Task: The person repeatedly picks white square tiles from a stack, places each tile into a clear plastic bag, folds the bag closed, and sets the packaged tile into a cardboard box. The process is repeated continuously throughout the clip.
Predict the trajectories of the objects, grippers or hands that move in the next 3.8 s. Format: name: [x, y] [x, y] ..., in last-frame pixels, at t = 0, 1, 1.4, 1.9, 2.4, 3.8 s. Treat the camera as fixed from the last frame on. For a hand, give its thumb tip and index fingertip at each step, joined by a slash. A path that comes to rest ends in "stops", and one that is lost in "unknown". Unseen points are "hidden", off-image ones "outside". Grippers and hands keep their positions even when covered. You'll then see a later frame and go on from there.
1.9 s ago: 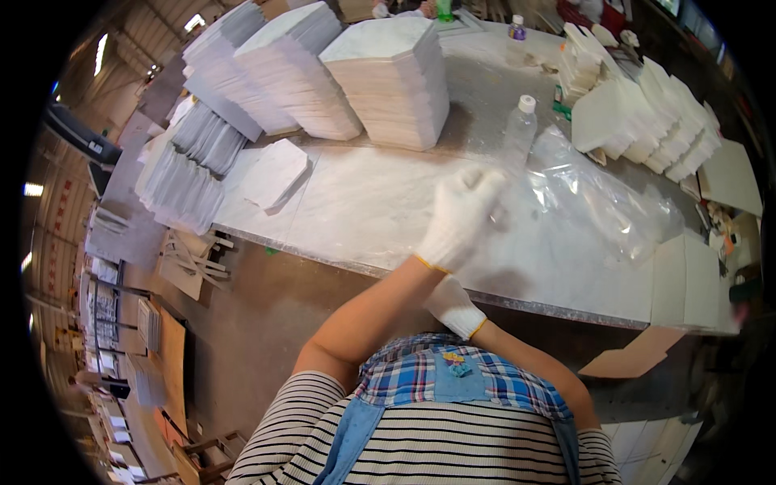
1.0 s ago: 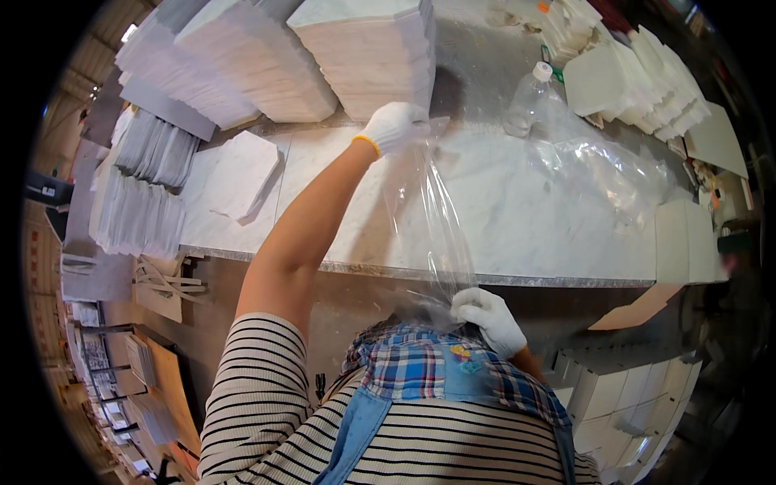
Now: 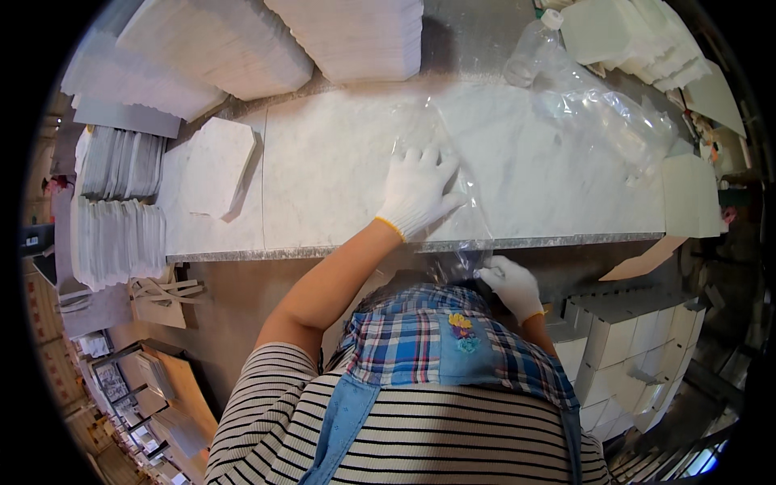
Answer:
clear plastic bag: [439, 194] [442, 200] [447, 193] [436, 185] [438, 186] [413, 169]
left hand: [457, 195]/[450, 162] [464, 198]/[455, 151] [481, 192]/[479, 162] [420, 278]/[411, 270] [416, 272]/[411, 281] [399, 263]/[400, 267]
right hand: [489, 269]/[489, 262] [495, 281]/[495, 276] [489, 271]/[487, 269] [487, 283]/[484, 283] [492, 274]/[491, 273] [430, 238]/[435, 204]

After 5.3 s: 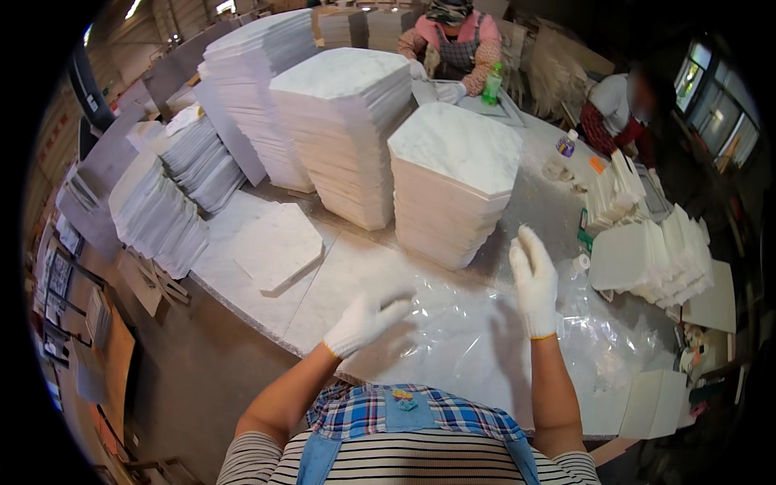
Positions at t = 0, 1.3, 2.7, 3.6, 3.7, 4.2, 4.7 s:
clear plastic bag: [449, 333] [449, 333] [469, 347] [459, 343] [458, 342] [437, 331] [437, 331]
clear plastic bottle with white cap: [566, 274] [566, 274] [559, 281] [529, 285] [529, 285] [521, 289] [521, 289]
left hand: [408, 306]/[410, 296] [347, 296]/[344, 290] [489, 358]/[497, 329] [467, 326]/[467, 300] [451, 311]/[447, 288] [376, 252]/[361, 231] [412, 165]/[387, 137]
right hand: [516, 251]/[525, 231] [456, 316]/[484, 285] [547, 286]/[583, 274] [506, 296]/[546, 277] [506, 297]/[546, 279] [535, 269]/[558, 243] [515, 174]/[518, 171]

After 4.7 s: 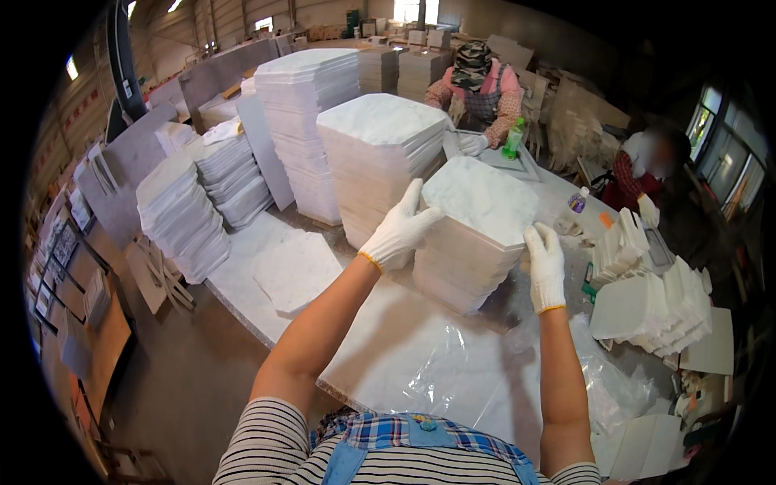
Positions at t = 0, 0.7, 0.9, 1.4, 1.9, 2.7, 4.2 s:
white marble tile with cut corners: [307, 59] [307, 59] [307, 59] [307, 59] [311, 59] [327, 61] [312, 337]
left hand: [440, 213]/[419, 184] [466, 231]/[445, 191] [405, 164]/[390, 141] [276, 58]/[265, 64] [295, 61]/[278, 65] [313, 66]/[295, 70] [327, 323]/[341, 304]
right hand: [529, 228]/[533, 225] [526, 235]/[527, 232] [531, 239]/[547, 224] [505, 225]/[513, 203] [477, 183]/[477, 167] [371, 55]/[363, 62] [348, 364]/[330, 349]

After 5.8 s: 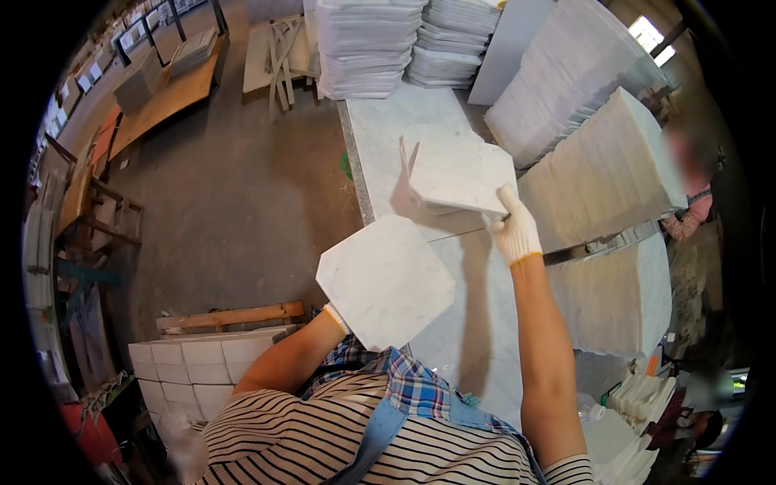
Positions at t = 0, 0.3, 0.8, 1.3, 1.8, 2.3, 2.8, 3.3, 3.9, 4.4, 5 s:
white marble tile with cut corners: hidden hidden [437, 314] [428, 320] [444, 354] [446, 392] [436, 397] [442, 396] stops
white marble tile with cut corners: [461, 173] [456, 251] [438, 305] [430, 315] [446, 349] [447, 390] [438, 395] [444, 395] stops
right hand: [501, 186]/[499, 190] [515, 263]/[504, 261] [481, 333]/[484, 325] [470, 351]/[500, 333] [468, 382]/[469, 375] [450, 420]/[449, 420] [435, 425]/[433, 435] [438, 420]/[434, 433] [473, 438]/[481, 437] [470, 418]/[484, 416] [547, 402]/[576, 421]

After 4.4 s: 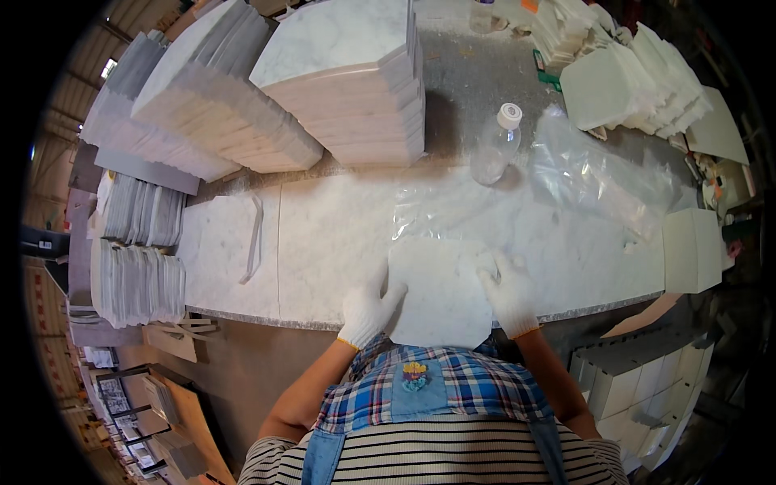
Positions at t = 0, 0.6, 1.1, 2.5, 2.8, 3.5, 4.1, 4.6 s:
clear plastic bag: [439, 215] [439, 215] [446, 207] [445, 269] [442, 279] [446, 271] [440, 248] [443, 254]
white marble tile with cut corners: [440, 295] [441, 293] [441, 293] [441, 293] [441, 293] [446, 270] [447, 228] [450, 231]
white marble tile with cut corners: [440, 291] [441, 289] [441, 289] [441, 289] [441, 289] [446, 266] [447, 225] [451, 227]
clear plastic bottle with white cap: [497, 145] [497, 145] [507, 138] [535, 110] stops
left hand: [405, 287]/[384, 258] [404, 257]/[382, 240] [418, 173]/[405, 170] [395, 292]/[400, 293] [395, 315]/[399, 305] [400, 311]/[405, 302] [446, 273]/[454, 237] [452, 282]/[476, 251]
right hand: [484, 271]/[492, 251] [491, 177]/[540, 137] [487, 149]/[525, 119] [499, 309]/[494, 305] [490, 323]/[488, 314] [497, 307]/[491, 292] [496, 275]/[491, 259] [489, 301]/[488, 283]

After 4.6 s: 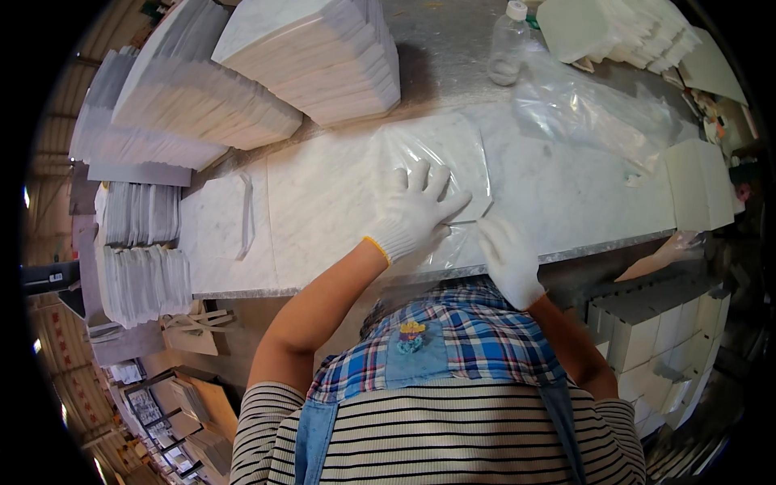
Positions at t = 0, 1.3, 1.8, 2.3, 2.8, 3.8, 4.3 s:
clear plastic bag: [434, 200] [421, 221] [426, 237] [425, 245] [419, 217] [422, 213] [422, 202]
white marble tile with cut corners: [436, 173] [436, 175] [439, 204] [442, 213] stops
white marble tile with cut corners: [436, 170] [438, 171] [440, 201] [443, 210] stops
left hand: [444, 227]/[466, 191] [446, 222]/[473, 189] [438, 255]/[463, 230] [399, 278]/[447, 251] [422, 277]/[448, 251] [425, 276]/[443, 256] [424, 249]/[428, 246]
right hand: [485, 242]/[483, 223] [439, 280]/[435, 283] [442, 309]/[437, 312] [456, 325]/[450, 336] [460, 301]/[454, 277] [474, 286]/[472, 275] [480, 217]/[478, 207]

